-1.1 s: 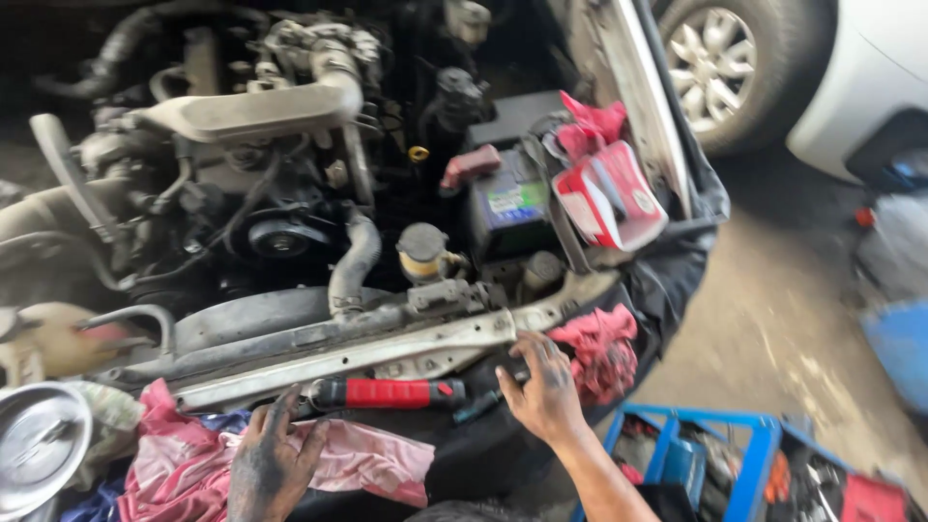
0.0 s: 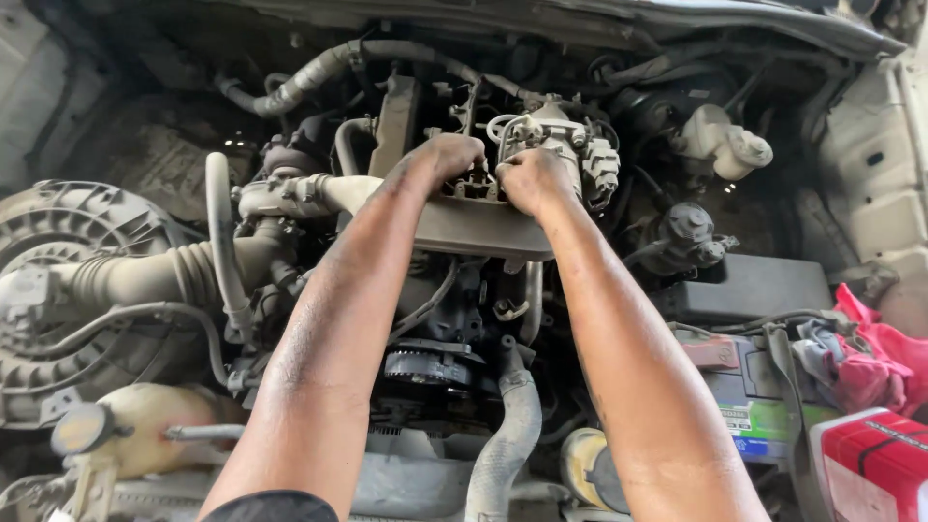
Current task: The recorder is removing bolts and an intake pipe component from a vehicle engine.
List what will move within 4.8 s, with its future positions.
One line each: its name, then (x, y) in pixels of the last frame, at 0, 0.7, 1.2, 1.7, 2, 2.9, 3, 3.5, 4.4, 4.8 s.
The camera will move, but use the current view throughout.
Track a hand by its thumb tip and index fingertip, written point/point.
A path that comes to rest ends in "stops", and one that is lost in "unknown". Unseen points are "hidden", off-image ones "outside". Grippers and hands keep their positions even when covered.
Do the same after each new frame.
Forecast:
grey metal intake pipe: (457, 228) (457, 228) (457, 228) (457, 228) (452, 234) (446, 233) (446, 231) (447, 224) (461, 220) (441, 247)
left hand: (471, 163)/(472, 169) (482, 160)/(483, 161) (483, 156)/(484, 162) (470, 113)/(479, 134) (517, 170)/(477, 199) (485, 190)/(468, 203) (483, 193)/(468, 201) (479, 186)/(467, 197) (480, 176)/(466, 190) (481, 177)/(466, 185)
right hand: (501, 165)/(503, 169) (462, 170)/(479, 190) (468, 161)/(487, 183) (576, 174)/(564, 174) (576, 234)/(552, 240) (542, 233)/(505, 237) (535, 234)/(498, 246) (526, 232)/(498, 243) (532, 236)/(500, 235) (519, 252)/(490, 257)

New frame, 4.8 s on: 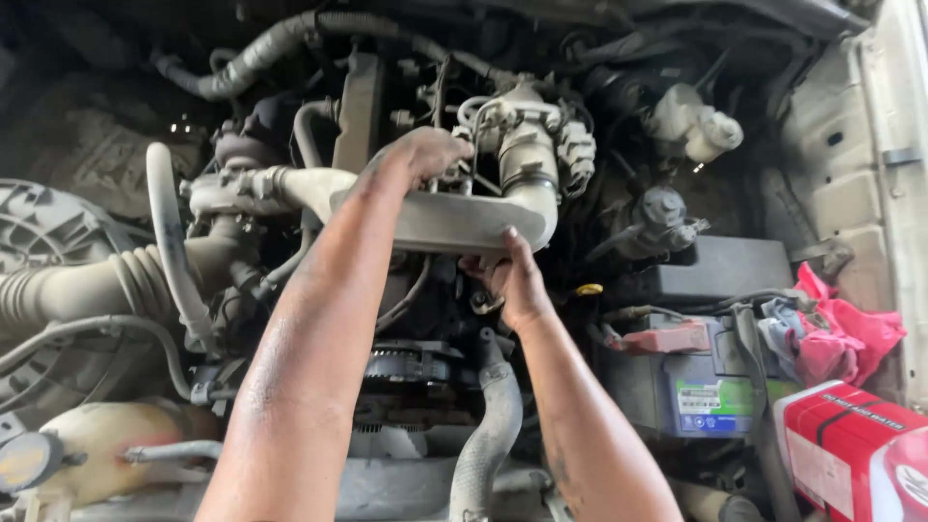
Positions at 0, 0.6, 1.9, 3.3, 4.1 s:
grey metal intake pipe: (432, 222) (448, 208) (464, 205) (449, 198) (450, 209)
left hand: (472, 143)/(457, 151) (484, 164)/(468, 162) (518, 82)/(497, 85) (599, 219)/(547, 165) (598, 223)/(540, 191)
right hand: (515, 225)/(484, 230) (519, 217)/(489, 223) (529, 206)/(493, 222) (538, 213)/(512, 221) (539, 220)/(500, 225)

